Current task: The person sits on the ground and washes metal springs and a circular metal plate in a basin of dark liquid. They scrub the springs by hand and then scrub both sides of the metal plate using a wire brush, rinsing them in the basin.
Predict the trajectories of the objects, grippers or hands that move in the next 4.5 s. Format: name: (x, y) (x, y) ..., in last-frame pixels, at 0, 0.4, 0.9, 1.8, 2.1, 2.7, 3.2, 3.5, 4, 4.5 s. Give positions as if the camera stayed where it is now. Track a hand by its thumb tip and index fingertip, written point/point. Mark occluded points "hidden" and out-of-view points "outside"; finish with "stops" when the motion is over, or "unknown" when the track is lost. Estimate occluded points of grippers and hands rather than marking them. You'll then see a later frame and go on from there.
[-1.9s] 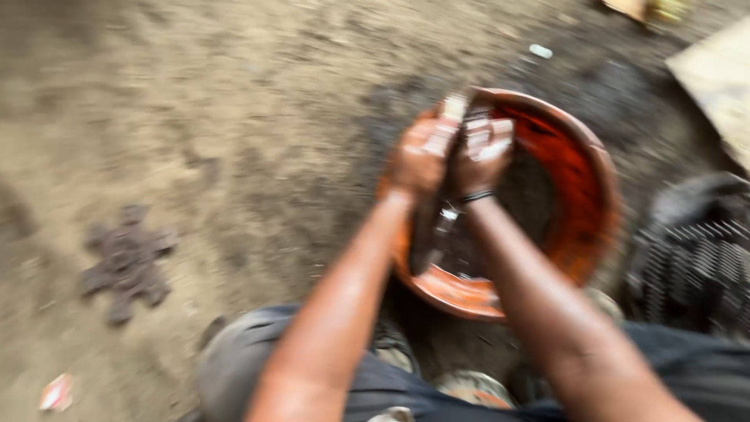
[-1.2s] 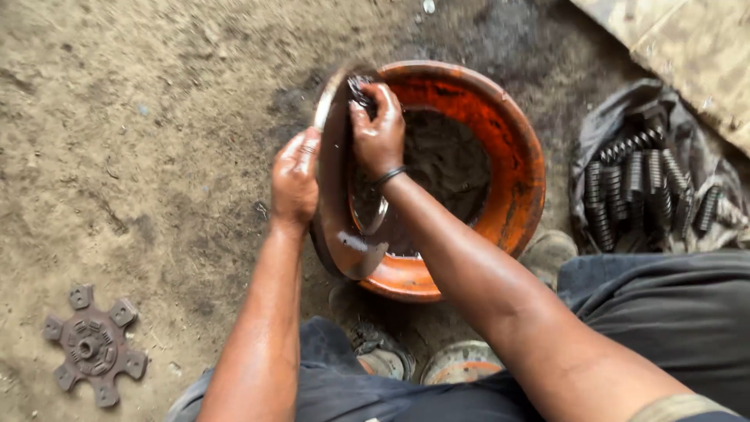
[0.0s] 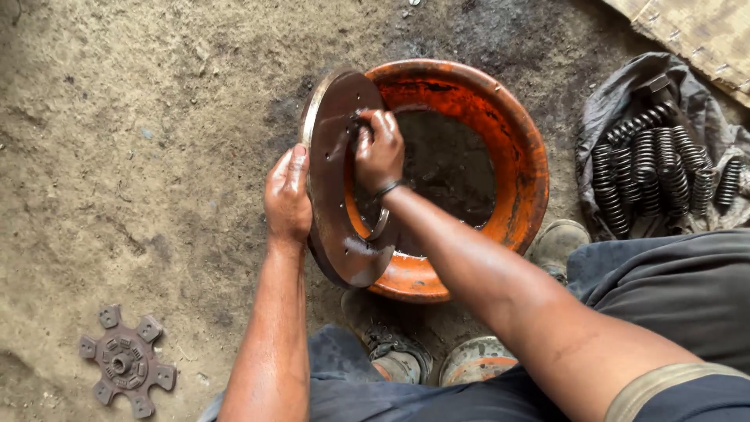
ring-shaped metal plate: (349, 177) (344, 178) (350, 187) (326, 202) (335, 224) (338, 181) (338, 222) (340, 223) (333, 210) (334, 205)
dark wire scrubber: (357, 124) (337, 120) (346, 86) (432, 179) (436, 216) (438, 218) (440, 220) (440, 218) (435, 230) (435, 229)
left hand: (295, 149)/(321, 148) (299, 149)/(321, 146) (302, 146)/(320, 149) (288, 127)/(305, 141) (289, 123)/(313, 144) (316, 128)/(322, 133) (309, 136)/(307, 144) (304, 137)/(306, 147) (302, 144)/(305, 150) (306, 143)/(310, 152)
right hand: (368, 129)/(368, 119) (346, 125)/(347, 120) (349, 72)/(354, 74) (429, 175)/(438, 170) (428, 210)/(435, 201) (430, 208)/(438, 202) (429, 207)/(435, 199) (432, 208)/(437, 199) (427, 220)/(432, 210) (427, 220)/(432, 211)

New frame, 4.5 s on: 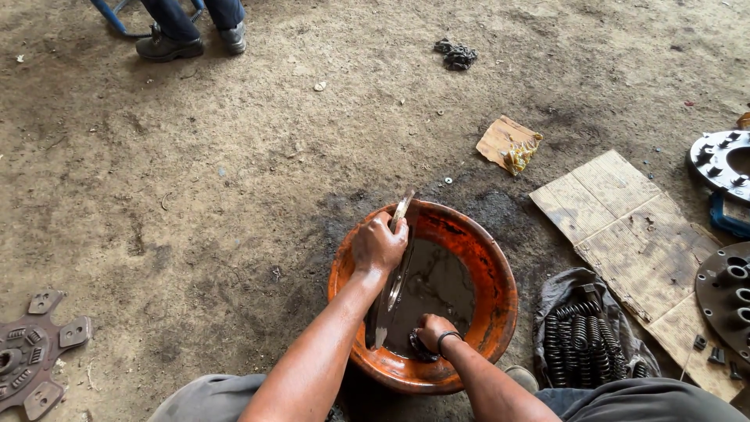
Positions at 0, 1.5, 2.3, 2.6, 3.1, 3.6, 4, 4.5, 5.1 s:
ring-shaped metal plate: (391, 270) (393, 275) (405, 268) (407, 264) (408, 267) (395, 280) (394, 279) (389, 286) (396, 277)
dark wire scrubber: (421, 343) (421, 347) (403, 290) (410, 272) (415, 336) (425, 332) (420, 327) (406, 328) (384, 328)
right hand: (418, 331)/(421, 327) (429, 346)/(428, 334) (405, 297)/(401, 290) (405, 284)/(407, 276) (414, 349)/(419, 334) (423, 353)/(420, 339) (422, 352)/(420, 337) (399, 279)/(397, 280) (380, 353)/(388, 328)

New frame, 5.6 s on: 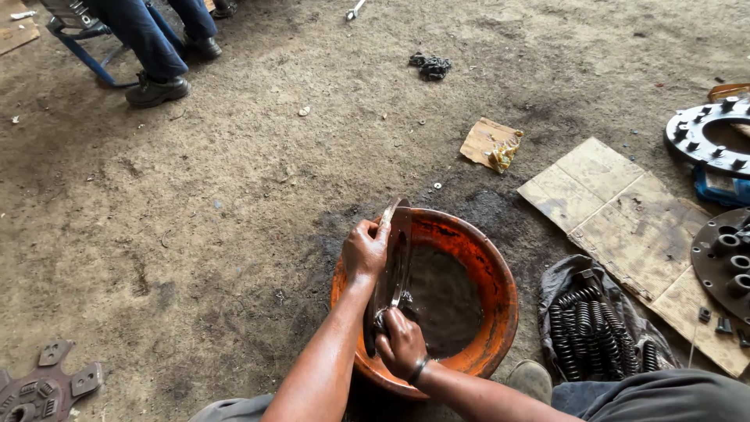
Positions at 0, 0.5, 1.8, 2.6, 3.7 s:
ring-shaped metal plate: (390, 275) (391, 275) (390, 280) (386, 291) (410, 270)
dark wire scrubber: (384, 319) (386, 338) (382, 345) (396, 347) (412, 300)
left hand: (385, 225)/(380, 233) (382, 222)/(375, 230) (384, 228)/(374, 236) (393, 224)/(382, 232) (405, 226)/(394, 233)
right hand: (383, 338)/(389, 328) (384, 363)/(385, 342) (387, 344)/(386, 338) (396, 339)/(395, 342) (408, 303)/(405, 302)

